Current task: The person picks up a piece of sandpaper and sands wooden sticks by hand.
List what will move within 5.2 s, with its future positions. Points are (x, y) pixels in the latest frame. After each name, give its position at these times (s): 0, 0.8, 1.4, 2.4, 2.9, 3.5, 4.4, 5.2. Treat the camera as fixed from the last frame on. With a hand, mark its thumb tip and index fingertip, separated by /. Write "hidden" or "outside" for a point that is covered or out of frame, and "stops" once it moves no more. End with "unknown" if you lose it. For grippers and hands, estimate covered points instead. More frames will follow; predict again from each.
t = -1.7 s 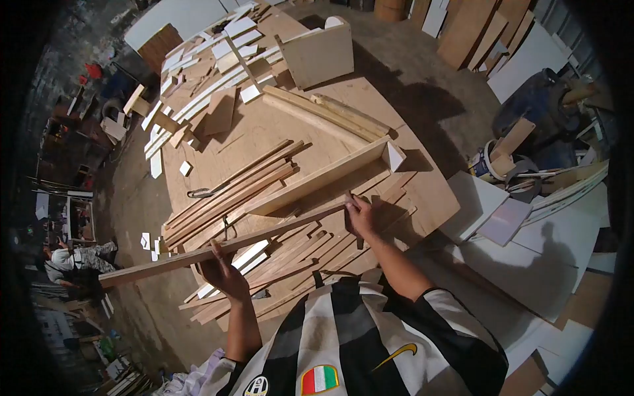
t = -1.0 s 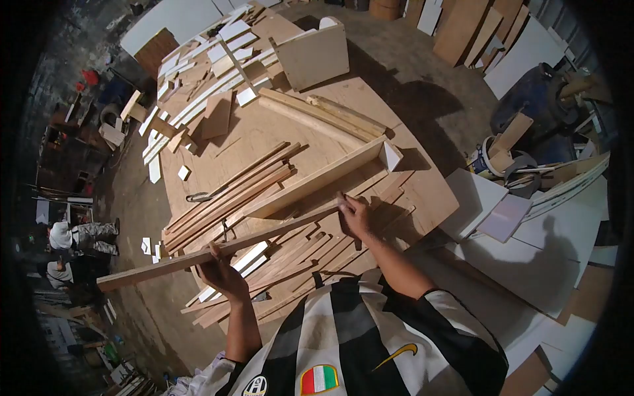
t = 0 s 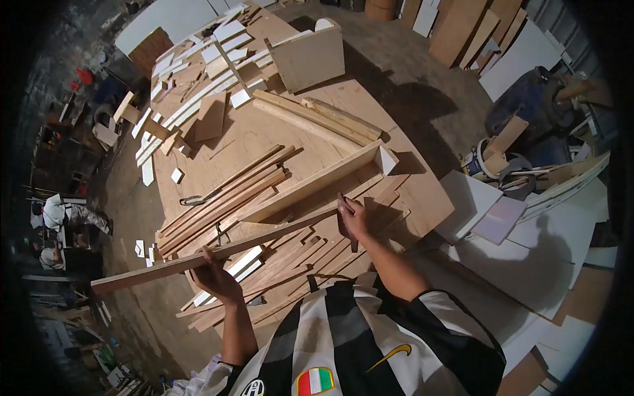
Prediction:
long wooden stick: (220, 253) (221, 254) (222, 255) (222, 251) (229, 259) (255, 258) (276, 242) (264, 236)
reddish-brown sandpaper: (344, 222) (345, 219) (352, 217) (354, 216) (352, 220) (350, 219) (319, 202) (271, 211)
left hand: (204, 251)/(205, 250) (206, 255)/(203, 248) (205, 256)/(198, 247) (204, 250)/(192, 241) (201, 262)/(201, 257) (250, 247)/(260, 244) (252, 276)/(279, 285) (262, 256)/(262, 243)
right hand: (342, 207)/(345, 197) (344, 203)/(345, 197) (347, 202)/(350, 194) (351, 203)/(355, 195) (348, 206)/(349, 197) (348, 209)/(350, 200) (315, 191)/(310, 173) (290, 223)/(287, 202)

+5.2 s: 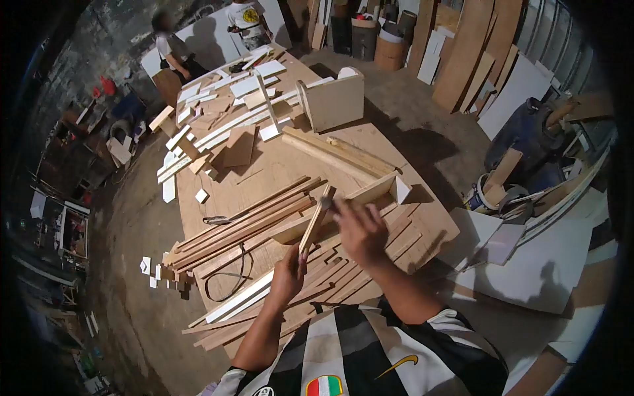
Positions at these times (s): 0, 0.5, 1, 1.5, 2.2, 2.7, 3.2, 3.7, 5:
reddish-brown sandpaper: (328, 205) (326, 191) (314, 204) (310, 201) (295, 220) (302, 206) (303, 214) (295, 223) (297, 212)
left hand: (305, 256)/(304, 245) (304, 263)/(302, 257) (302, 261)/(300, 254) (301, 262)/(298, 257) (296, 258)/(293, 251) (296, 259)/(295, 253) (298, 262)/(296, 258) (297, 260)/(296, 252) (293, 250)/(300, 257)
right hand: (342, 216)/(343, 196) (341, 206)/(335, 186) (328, 220)/(319, 200) (327, 217)/(319, 198) (313, 231)/(304, 212) (318, 221)/(307, 204) (322, 226)/(311, 209) (312, 235)/(300, 220) (314, 226)/(303, 210)

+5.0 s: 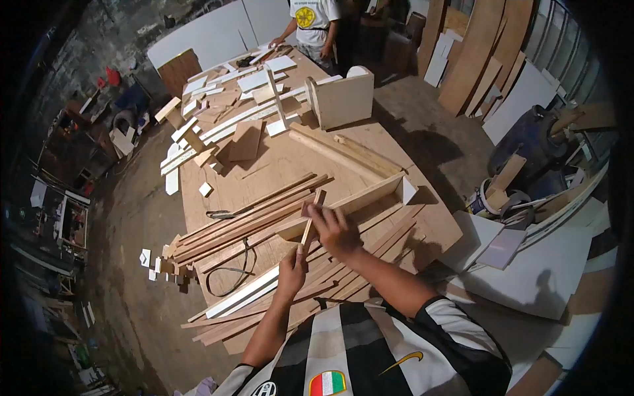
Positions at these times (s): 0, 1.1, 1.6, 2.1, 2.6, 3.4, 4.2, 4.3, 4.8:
reddish-brown sandpaper: (307, 209) (301, 231) (317, 205) (306, 210) (309, 210) (310, 204) (309, 206) (300, 228) (306, 216)
right hand: (324, 224)/(313, 207) (317, 236)/(308, 221) (331, 219)/(323, 201) (321, 223)/(312, 207) (326, 218)/(316, 203) (323, 218)/(316, 201) (323, 219)/(314, 202) (314, 237)/(305, 222) (321, 229)/(309, 213)

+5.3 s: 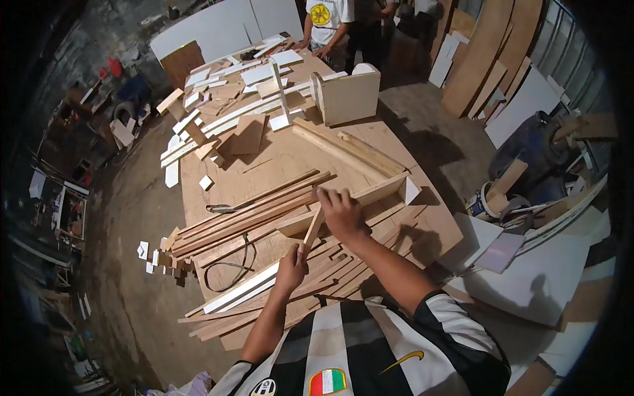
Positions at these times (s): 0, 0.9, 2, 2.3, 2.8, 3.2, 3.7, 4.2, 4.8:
reddish-brown sandpaper: (323, 196) (311, 215) (323, 208) (315, 216) (313, 213) (306, 226) (336, 195) (326, 207) (309, 226)
right hand: (328, 208)/(321, 189) (327, 226)/(316, 212) (330, 223)/(323, 206) (328, 227)/(320, 211) (327, 225)/(320, 210) (321, 236)/(310, 221) (348, 207)/(343, 193) (342, 219)/(333, 203) (324, 236)/(313, 220)

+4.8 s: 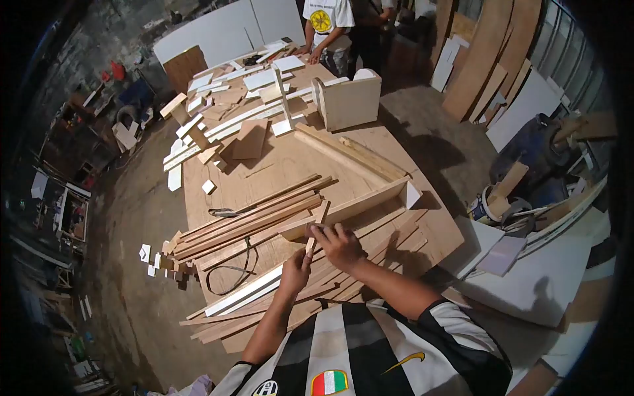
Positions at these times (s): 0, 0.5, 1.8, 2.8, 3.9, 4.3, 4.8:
long wooden stick: (310, 246) (311, 245) (308, 241) (308, 243) (328, 240) (339, 238) (317, 248)
reddish-brown sandpaper: (310, 230) (321, 203) (316, 204) (314, 210) (335, 199) (341, 195) (315, 229)
left hand: (311, 252)/(311, 253) (309, 251)/(312, 254) (306, 252)/(303, 248) (310, 254)/(306, 251) (328, 251)/(326, 251) (340, 248)/(340, 255) (320, 257)/(319, 261)
right hand: (325, 239)/(314, 224) (334, 218)/(325, 202) (330, 216)/(322, 200) (329, 224)/(320, 205) (351, 212)/(343, 196) (355, 210)/(346, 194) (336, 230)/(322, 215)

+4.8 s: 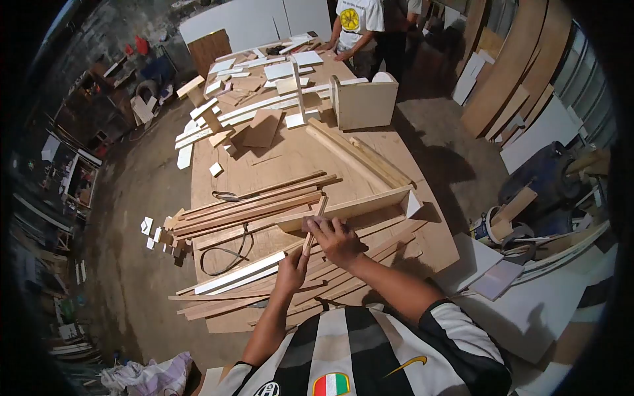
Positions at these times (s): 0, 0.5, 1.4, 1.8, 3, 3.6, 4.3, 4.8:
long wooden stick: (307, 244) (288, 256) (282, 253) (278, 254) (266, 253) (224, 258) (173, 261) (219, 243)
reddish-brown sandpaper: (307, 225) (295, 218) (282, 231) (281, 216) (261, 226) (262, 243) (272, 243) (268, 241)
left hand: (308, 252)/(308, 257) (286, 264)/(292, 265) (280, 261)/(285, 268) (274, 265)/(280, 271) (264, 266)/(270, 269) (223, 276)/(220, 272) (171, 252)/(160, 250) (221, 232)/(208, 220)
right hand: (328, 228)/(316, 212) (308, 230)/(301, 213) (300, 237)/(289, 221) (297, 228)/(287, 212) (279, 237)/(265, 223) (261, 229)/(260, 219) (270, 225)/(271, 214) (263, 226)/(264, 210)

